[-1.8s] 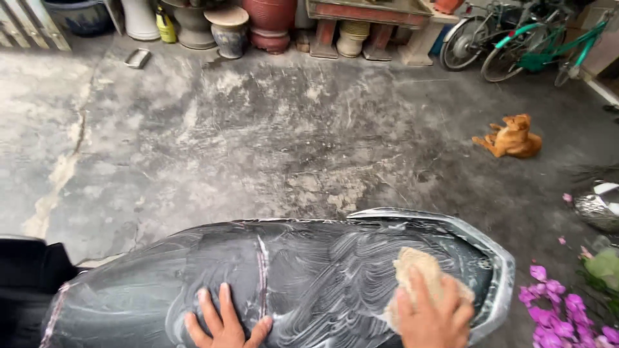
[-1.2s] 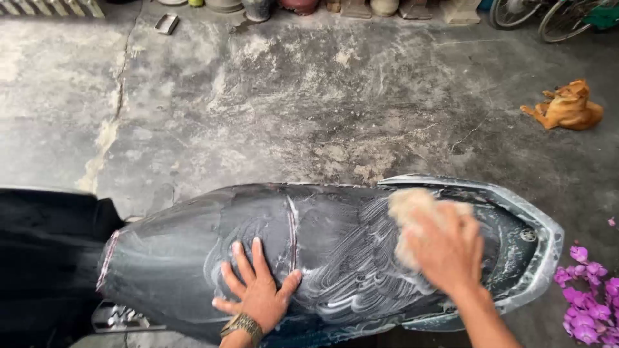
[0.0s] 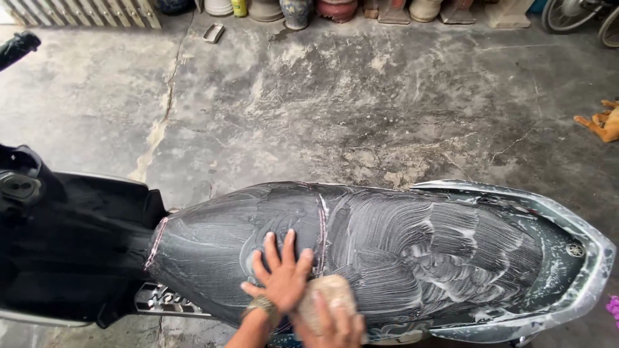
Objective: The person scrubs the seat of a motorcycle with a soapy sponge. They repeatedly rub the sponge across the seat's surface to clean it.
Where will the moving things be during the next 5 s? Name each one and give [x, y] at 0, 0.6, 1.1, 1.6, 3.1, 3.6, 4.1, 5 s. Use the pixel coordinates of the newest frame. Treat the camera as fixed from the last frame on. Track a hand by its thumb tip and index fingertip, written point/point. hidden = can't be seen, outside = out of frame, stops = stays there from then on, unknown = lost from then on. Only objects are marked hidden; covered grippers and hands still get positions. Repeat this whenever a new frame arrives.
beige soapy sponge cloth: [326, 304] [312, 311] [401, 240] [384, 225] [256, 209] [163, 237] [233, 226] [268, 266]
left hand: [303, 251]/[289, 232] [279, 252]/[284, 242] [297, 246]/[292, 231] [408, 246]/[394, 204] [271, 214]/[271, 202] [164, 219]/[165, 219] [260, 231]/[253, 204] [292, 287]/[287, 250]
right hand: [296, 306]/[319, 296] [313, 318]/[310, 313] [359, 255]/[367, 228] [443, 250]/[473, 241] unknown

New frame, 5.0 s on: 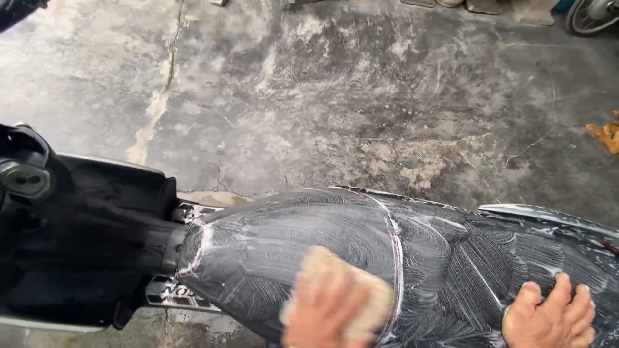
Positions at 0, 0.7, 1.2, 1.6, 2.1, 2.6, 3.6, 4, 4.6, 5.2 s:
beige soapy sponge cloth: [339, 295] [231, 224] [307, 204] [282, 202] [210, 224] [208, 255] [314, 331] [286, 314] [214, 271] [231, 210]
left hand: [369, 323]/[361, 279] [268, 214]/[254, 202] [333, 198]/[321, 187] [312, 192]/[289, 184] [226, 203]/[217, 202] [216, 247]/[207, 243] [335, 310]/[294, 306] [305, 291]/[272, 279] [246, 255]/[211, 249] [251, 196]/[248, 195]
right hand: [534, 286]/[561, 277] [402, 256]/[438, 236] [402, 251]/[435, 233] [403, 248]/[438, 234] [408, 249]/[440, 233] [406, 247]/[439, 235] [408, 251]/[430, 234] [407, 255]/[431, 231] [408, 259]/[432, 234] [409, 251]/[427, 234]

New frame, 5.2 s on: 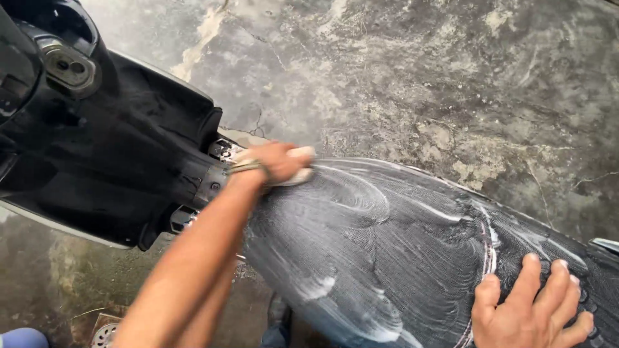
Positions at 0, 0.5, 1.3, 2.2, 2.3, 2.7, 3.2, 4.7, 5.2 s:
beige soapy sponge cloth: [285, 165] [253, 165] [215, 208] [345, 252] [390, 273] [448, 217] [286, 157] [334, 259] [408, 211]
left hand: [316, 155]/[306, 153] [277, 160]/[268, 162] [211, 191]/[213, 189] [406, 270]/[387, 231] [434, 301]/[423, 258] [509, 249]/[491, 200] [319, 149]/[315, 155] [354, 302]/[365, 251] [443, 244]/[432, 191]
right hand: [498, 273]/[531, 260] [496, 272]/[530, 257] [497, 270]/[531, 257] [488, 280]/[525, 261] [489, 282]/[523, 262] [493, 276]/[525, 259] [493, 275]/[523, 257] [499, 276]/[525, 256] [503, 278]/[528, 260]

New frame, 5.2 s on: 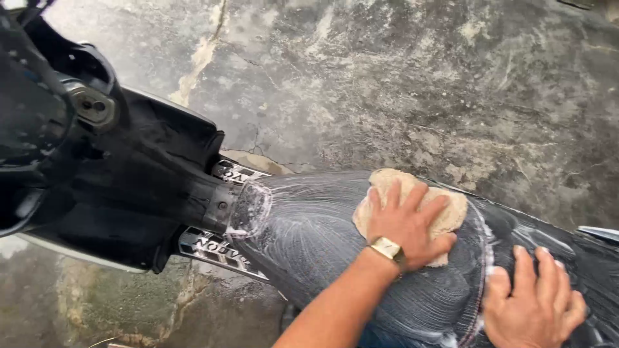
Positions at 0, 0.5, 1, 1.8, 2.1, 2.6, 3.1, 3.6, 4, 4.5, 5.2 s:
beige soapy sponge cloth: [410, 213] [227, 235] [364, 334] [325, 210] [419, 195] [233, 198] [403, 221] [445, 198] outside [602, 279] outside
left hand: [444, 239]/[430, 192] [226, 227]/[225, 215] [372, 330]/[336, 337] [375, 219]/[365, 186] [461, 197]/[435, 184] [252, 179]/[257, 181] [438, 256]/[434, 217] [492, 212]/[487, 191] outside outside [456, 288]/[405, 229]
right hand: [501, 267]/[522, 249] [503, 266]/[520, 248] [498, 266]/[518, 248] [492, 271]/[513, 249] [494, 264]/[509, 246] [500, 264]/[511, 247] [491, 265]/[504, 245] [496, 266]/[538, 248] outside outside outside

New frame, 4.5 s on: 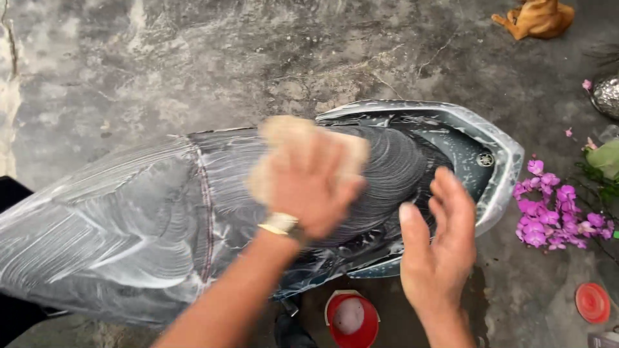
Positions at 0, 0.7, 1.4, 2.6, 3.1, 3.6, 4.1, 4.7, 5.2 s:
beige soapy sponge cloth: [308, 162] [385, 195] [309, 261] [401, 182] [289, 219] [235, 175] [224, 225] [180, 287] [197, 305]
left hand: [354, 183]/[342, 149] [182, 235]/[128, 203] [190, 246]/[130, 205] [197, 242]/[135, 201] [194, 244]/[133, 202] [179, 236]/[147, 206] [167, 232]/[142, 201] [138, 226]/[138, 202] [147, 229]/[139, 204]
right hand: [412, 210]/[445, 175] [354, 192]/[383, 177] [299, 262]/[343, 268] [379, 176]/[416, 161] [264, 235]/[277, 196] [207, 203]/[214, 176] [197, 236]/[201, 199] [146, 319]/[151, 285] [197, 324]/[165, 325]

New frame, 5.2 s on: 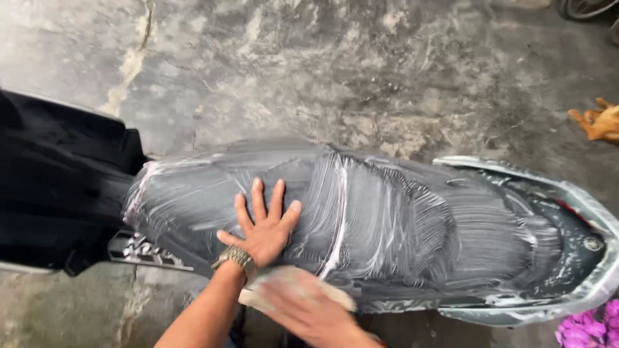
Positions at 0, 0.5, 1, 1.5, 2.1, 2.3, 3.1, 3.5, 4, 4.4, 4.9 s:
beige soapy sponge cloth: [295, 291] [473, 251] [491, 244] [539, 241] [530, 224] [543, 215] [547, 229] [500, 202] [528, 182] [618, 239] [560, 309]
left hand: [300, 209]/[283, 188] [330, 221]/[285, 188] [421, 248]/[336, 201] [412, 247]/[329, 204] [405, 235]/[327, 190] [404, 251]/[325, 207] [399, 253]/[322, 209] [403, 240]/[327, 195] [397, 257]/[324, 209] [402, 254]/[326, 205] [394, 253]/[328, 203]
right hand: [289, 309]/[269, 299] [444, 250]/[460, 227] [486, 242]/[505, 223] [527, 231]/[550, 223] [539, 193]/[546, 187] [528, 204]/[533, 194] [527, 231]/[544, 216] [507, 185]/[509, 177] [480, 180]/[473, 172] [606, 230]/[616, 220] [561, 300]/[589, 313]

